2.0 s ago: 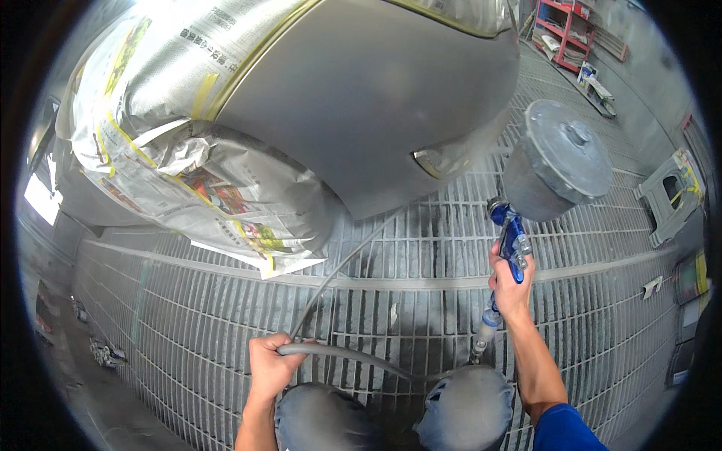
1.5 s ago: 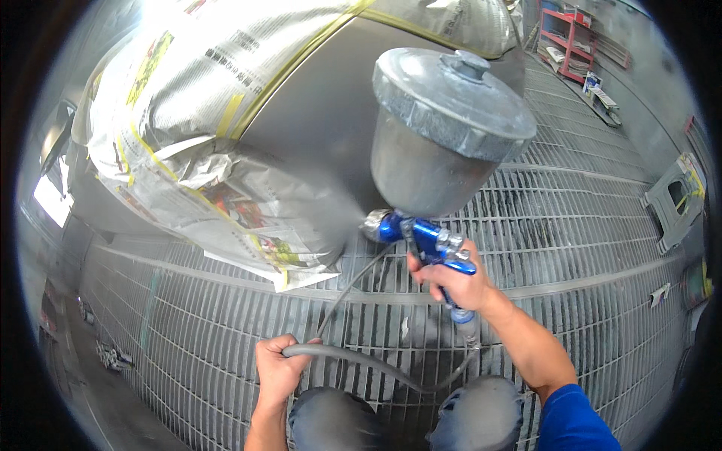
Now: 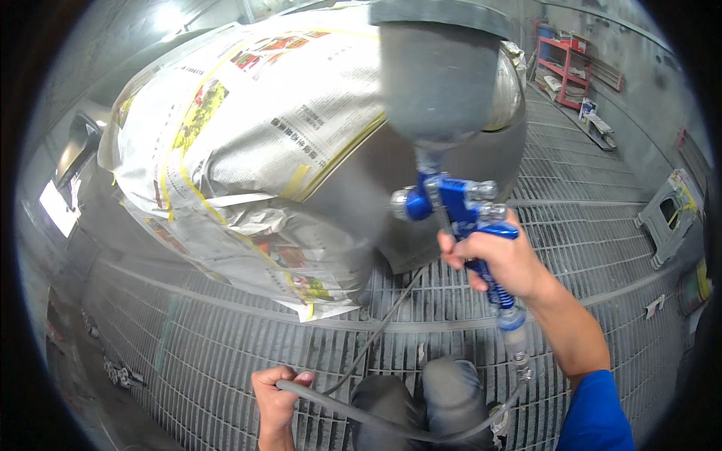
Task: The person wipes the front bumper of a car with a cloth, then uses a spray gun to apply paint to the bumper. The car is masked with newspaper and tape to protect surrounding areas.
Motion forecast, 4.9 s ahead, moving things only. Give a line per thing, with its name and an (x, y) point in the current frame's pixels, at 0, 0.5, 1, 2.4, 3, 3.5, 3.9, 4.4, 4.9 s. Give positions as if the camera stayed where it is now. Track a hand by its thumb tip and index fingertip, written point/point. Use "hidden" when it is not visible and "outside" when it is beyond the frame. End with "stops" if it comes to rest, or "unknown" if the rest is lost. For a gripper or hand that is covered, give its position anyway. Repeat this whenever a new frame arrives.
blue spray gun with grey paint cup: (442, 189) (597, 169) (441, 103) (552, 120) (559, 97) (564, 131) (549, 190) (556, 148) (547, 185)
grey air hose: (355, 414) (413, 387) (314, 400) (572, 351) (604, 251) (592, 265) (586, 287) (584, 271) (579, 284)
left hand: (312, 374)/(289, 394) (361, 367)/(341, 381) (310, 359)/(279, 370) (525, 345)/(529, 353) (597, 264)/(591, 267) (585, 275)/(591, 284) (585, 306)/(592, 306) (584, 285)/(585, 289) (579, 298)/(580, 305)
right hand: (460, 245)/(451, 242) (591, 205)/(588, 207) (468, 154)/(455, 169) (578, 144)/(564, 147) (569, 111)/(567, 115) (575, 149)/(569, 148) (564, 201)/(549, 198) (560, 165)/(556, 164) (552, 204)/(549, 203)

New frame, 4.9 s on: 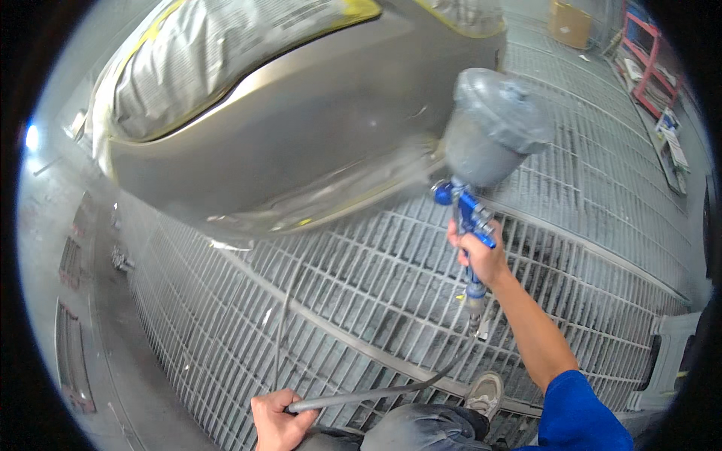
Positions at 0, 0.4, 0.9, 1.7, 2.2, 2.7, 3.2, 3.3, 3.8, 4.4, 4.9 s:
blue spray gun with grey paint cup: (465, 200) (334, 259) (511, 176) (445, 236) (667, 188) hidden (618, 16) (607, 11) (559, 37) (523, 50) (527, 95)
grey air hose: (361, 396) (334, 413) (384, 390) (272, 395) outside outside (667, 247) (669, 214) (617, 156) (563, 133) (597, 157)
left hand: (313, 408)/(295, 415) (292, 421)/(279, 428) (335, 407)/(319, 410) (239, 380)/(227, 400) outside outside (638, 284)/(647, 302) (645, 246)/(660, 262) (613, 170)/(630, 177) (594, 157)/(601, 160) (615, 171)/(627, 174)
right hand: (454, 240)/(450, 233) (351, 293)/(347, 289) (499, 204)/(495, 200) (441, 261)/(428, 245) (675, 212)/(641, 207) unknown

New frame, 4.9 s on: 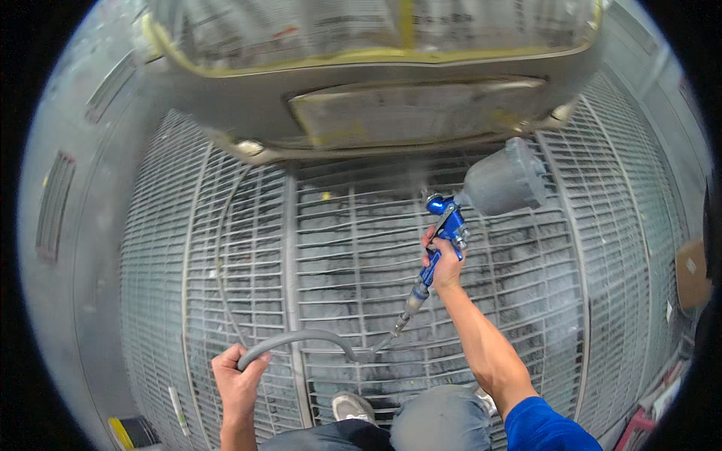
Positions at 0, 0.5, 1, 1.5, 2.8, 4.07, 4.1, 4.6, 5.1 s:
blue spray gun with grey paint cup: (452, 214) (326, 189) (524, 186) (597, 173) (281, 168) (584, 163) (586, 156) (613, 112) (595, 161)
grey air hose: (302, 335) (264, 346) (364, 340) (358, 315) (322, 353) (538, 288) (539, 284) (569, 254) (576, 275)
left hand: (263, 356)/(250, 373) (228, 374)/(221, 391) (311, 358)/(294, 374) (267, 333)/(263, 347) (247, 350)/(241, 353) (537, 299)/(523, 301) (538, 297)/(526, 298) (570, 279)/(565, 288) (578, 288)/(571, 292)
right hand: (436, 237)/(431, 232) (325, 221)/(320, 221) (512, 215)/(506, 212) (584, 192)/(576, 183) (312, 223)/(302, 170) (583, 176)/(577, 175) (586, 169)/(581, 168) (613, 128)/(610, 127) (600, 179)/(592, 163)

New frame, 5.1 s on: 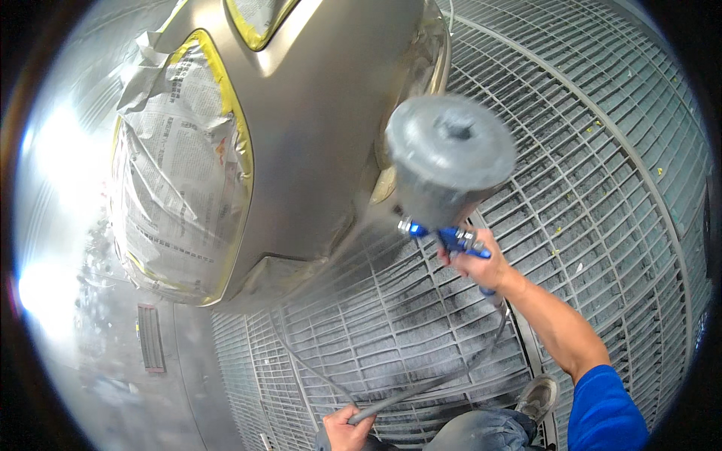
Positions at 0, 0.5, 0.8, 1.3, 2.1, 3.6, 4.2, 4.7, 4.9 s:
blue spray gun with grey paint cup: (446, 232) (383, 285) (423, 200) (435, 34) (211, 138) outside outside outside outside
grey air hose: (412, 391) (407, 399) (414, 393) (442, 375) (424, 409) (624, 247) (703, 233) (625, 142) (604, 143)
left hand: (373, 414)/(366, 415) (363, 417)/(357, 425) (366, 416)/(358, 424) (376, 411)/(368, 419) (343, 410)/(340, 417) (565, 343)/(576, 353) unknown
right hand: (457, 260)/(440, 240) (409, 306)/(386, 288) (443, 240)/(424, 220) (479, 92)/(469, 83) (247, 171)/(267, 171) unknown

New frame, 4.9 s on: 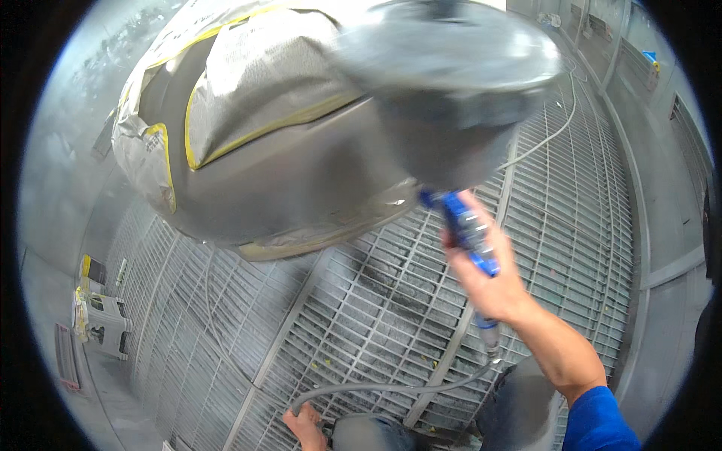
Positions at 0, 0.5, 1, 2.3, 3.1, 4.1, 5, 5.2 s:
blue spray gun with grey paint cup: (449, 201) (450, 226) (520, 180) (409, 281) (521, 87) (527, 31) (532, 2) (548, 22)
grey air hose: (367, 387) (366, 383) (400, 352) (356, 370) (412, 410) (544, 354) (551, 333) (553, 313)
left hand: (302, 398)/(304, 409) (304, 397)/(304, 393) (360, 390)/(359, 401) (322, 393)/(324, 400) (294, 414)/(303, 432) (451, 415)/(457, 450) (480, 403)/(481, 441) (488, 389)/(489, 425)
right hand: (454, 254)/(457, 186) (449, 265)/(439, 249) (510, 203)/(505, 201) (408, 306)/(402, 301) (540, 137)/(509, 127) (550, 63)/(540, 67) (545, 22)/(540, 28) (556, 38)/(551, 43)

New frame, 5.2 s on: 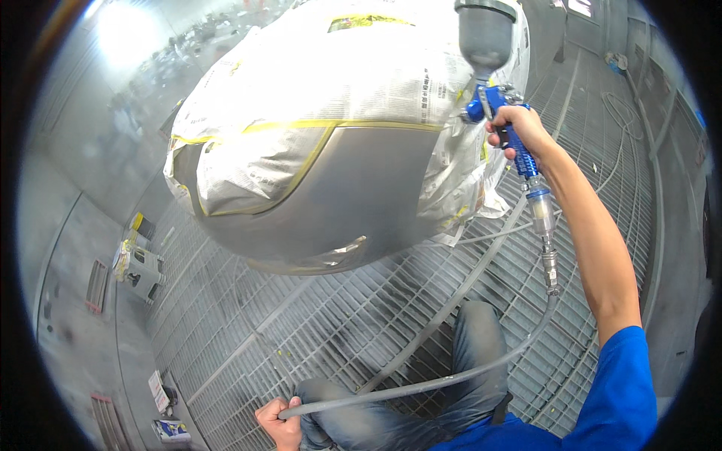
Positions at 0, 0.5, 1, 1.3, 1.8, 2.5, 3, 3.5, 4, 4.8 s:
blue spray gun with grey paint cup: (489, 98) (496, 164) (455, 257) (469, 264) (493, 325) (416, 366) (414, 358) (326, 403) hidden hidden
grey air hose: (389, 393) (360, 426) (334, 386) (347, 422) (361, 372) (288, 396) (291, 402) outside outside outside
left hand: (289, 399)/(280, 418) (239, 402)/(242, 419) (256, 421)/(257, 417) (264, 397)/(270, 410) (344, 358)/(335, 370) (340, 394)/(329, 392) (343, 393)/(330, 392) (245, 426)/(239, 437) outside outside
right hand: (495, 121)/(489, 127) (497, 176)/(486, 178) (446, 266)/(443, 265) (464, 286)/(453, 274) (472, 346)/(474, 328) (397, 390)/(394, 373) (392, 379)/(391, 371) (310, 434)/(315, 408) unknown

